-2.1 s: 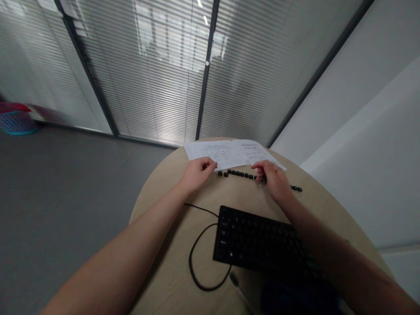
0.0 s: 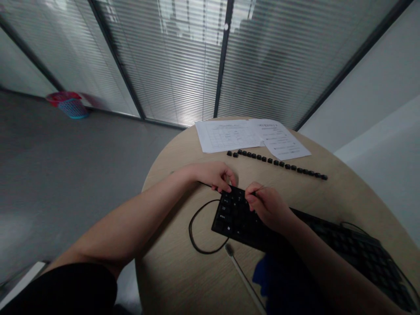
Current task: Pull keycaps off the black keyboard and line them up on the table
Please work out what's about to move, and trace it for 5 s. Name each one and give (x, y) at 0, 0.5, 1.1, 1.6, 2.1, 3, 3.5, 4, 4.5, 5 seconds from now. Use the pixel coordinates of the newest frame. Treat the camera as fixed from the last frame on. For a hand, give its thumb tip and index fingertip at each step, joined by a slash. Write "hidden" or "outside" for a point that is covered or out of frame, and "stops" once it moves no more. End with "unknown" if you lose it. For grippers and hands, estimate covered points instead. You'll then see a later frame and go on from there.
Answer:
wire keycap puller: (250, 196) (262, 187) (260, 184) (261, 190) (263, 197) (265, 183) (272, 180) (281, 176) (292, 171) (267, 189)
black keycap: hidden (244, 186) (239, 178) (238, 173) (243, 184) (249, 178) (239, 157) stops
left hand: (230, 194)/(235, 192) (232, 191)/(237, 189) (236, 184)/(238, 182) (234, 178)/(236, 175) (238, 191)/(242, 189) (229, 180)/(231, 181) (226, 189)/(227, 190) (228, 189)/(227, 189) (228, 188)/(227, 188) (234, 189)/(232, 188)
right hand: (244, 197)/(246, 204) (267, 184)/(261, 191) (266, 188)/(255, 190) (265, 199)/(257, 198) (253, 191)/(247, 180) (250, 180)/(250, 177) (240, 159)/(240, 158) (242, 158)/(241, 155) (305, 150)/(279, 166) (260, 195)/(258, 193)

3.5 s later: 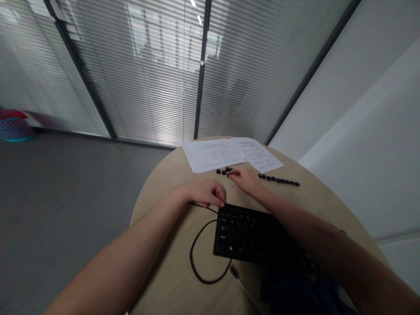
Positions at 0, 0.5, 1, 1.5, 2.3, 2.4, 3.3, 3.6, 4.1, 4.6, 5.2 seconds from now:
wire keycap puller: (263, 193) (270, 188) (279, 183) (261, 202) (255, 204) (254, 205) (269, 203) (266, 205) (261, 207) (261, 209) (258, 205)
black keycap: hidden hidden hidden hidden hidden hidden (252, 206) (244, 200) (238, 199) (236, 197) (231, 174)
left hand: (223, 208)/(223, 208) (225, 208)/(223, 208) (225, 206)/(223, 207) (231, 207)/(228, 206) (229, 210)/(230, 207) (229, 210)/(230, 207) (229, 211)/(230, 208) (237, 203)/(239, 201) (237, 205)/(236, 205) (238, 203)/(233, 204) (234, 180)/(233, 180)
right hand: (230, 176)/(229, 175) (232, 175)/(230, 172) (286, 166)/(267, 180) (257, 209)/(254, 207) (249, 207)/(249, 212) (248, 209)/(249, 213) (265, 200)/(261, 205) (263, 205)/(258, 207) (261, 210)/(256, 210) (262, 213)/(255, 213) (265, 219)/(254, 212)

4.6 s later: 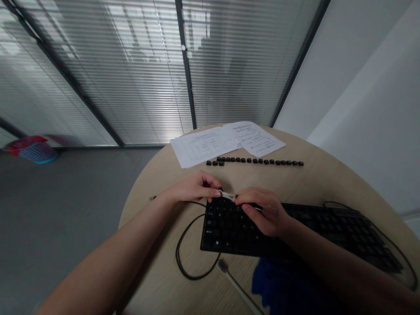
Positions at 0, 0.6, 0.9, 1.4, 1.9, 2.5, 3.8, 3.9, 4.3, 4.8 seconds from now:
wire keycap puller: (243, 201) (240, 197) (244, 199) (249, 202) (254, 183) hidden (253, 192) (254, 192) (252, 199) (251, 198)
black keycap: (220, 190) (214, 165) (222, 182) (230, 195) (238, 181) (228, 164) stops
left hand: (222, 196)/(220, 197) (215, 173)/(218, 172) (222, 189)/(227, 187) (229, 200)/(233, 203) (221, 187)/(222, 189) (218, 188)/(218, 192) (224, 191)/(211, 194) (227, 193)/(215, 195) (230, 197)/(217, 198) (232, 201)/(220, 200)
right hand: (244, 206)/(235, 207) (248, 211)/(234, 205) (249, 197)/(234, 190) (235, 197)/(231, 195) (241, 184)/(241, 181) (230, 165)/(230, 165) (254, 181)/(251, 189) (256, 180)/(252, 190) (250, 192)/(250, 200) (248, 189)/(250, 201)

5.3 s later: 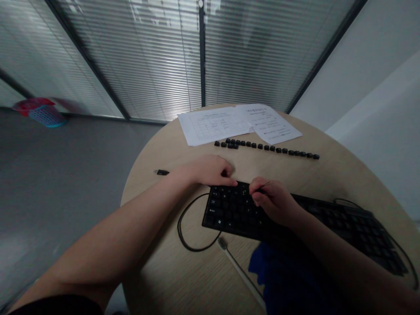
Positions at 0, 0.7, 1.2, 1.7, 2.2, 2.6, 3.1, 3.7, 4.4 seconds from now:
wire keycap puller: (257, 190) (272, 177) (265, 177) (259, 181) (259, 183) (257, 185) (267, 190) (266, 187) hidden
black keycap: hidden (250, 180) (241, 169) (236, 169) (239, 161) (233, 148) (244, 173) (249, 177) (243, 150)
left hand: (237, 185)/(224, 182) (236, 186)/(224, 182) (239, 177)/(244, 175) (237, 177)/(239, 177) (240, 167)/(242, 165) (234, 153)/(238, 151) (243, 181)/(251, 180) (241, 174)/(245, 175) (228, 186)/(229, 184)
right hand: (249, 193)/(254, 201) (286, 171)/(275, 179) (273, 181)/(262, 180) (265, 187)/(254, 185) (265, 198)/(253, 192) (258, 203)/(246, 197) (255, 183)/(248, 174) (253, 181)/(250, 178) (244, 151)/(244, 149)

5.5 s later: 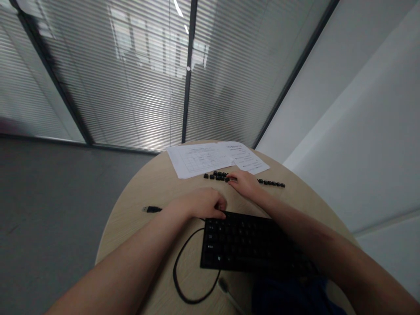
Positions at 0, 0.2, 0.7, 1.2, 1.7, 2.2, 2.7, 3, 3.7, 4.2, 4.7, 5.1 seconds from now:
wire keycap puller: hidden hidden hidden hidden hidden hidden hidden hidden hidden (277, 195) (261, 208) (258, 212)
right hand: (229, 181)/(226, 178) (229, 180)/(226, 178) (229, 181)/(226, 177) (228, 181)/(227, 179) (232, 171)/(231, 171) (230, 175)/(228, 173) (229, 179)/(229, 178) (228, 178)/(228, 176) (231, 176)/(229, 172) (278, 179)/(269, 195) (264, 197)/(257, 209) (255, 209)/(254, 219)

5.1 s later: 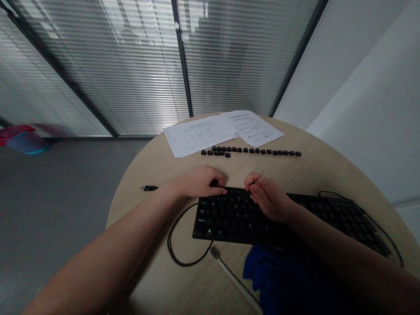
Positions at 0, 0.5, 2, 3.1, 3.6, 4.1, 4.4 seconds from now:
black keycap: hidden hidden (229, 179) (234, 180) (237, 180) (240, 159) (235, 154)
left hand: (225, 192)/(220, 191) (226, 192)/(219, 191) (226, 184)/(231, 181) (232, 187)/(239, 183) (226, 181)/(231, 179) (222, 192)/(221, 191) (220, 192)/(217, 192)
right hand: (246, 184)/(248, 194) (244, 184)/(248, 193) (254, 190)/(247, 194) (242, 189)/(235, 183) (242, 184)/(239, 182) (242, 161)/(241, 158) (237, 157)/(235, 154)

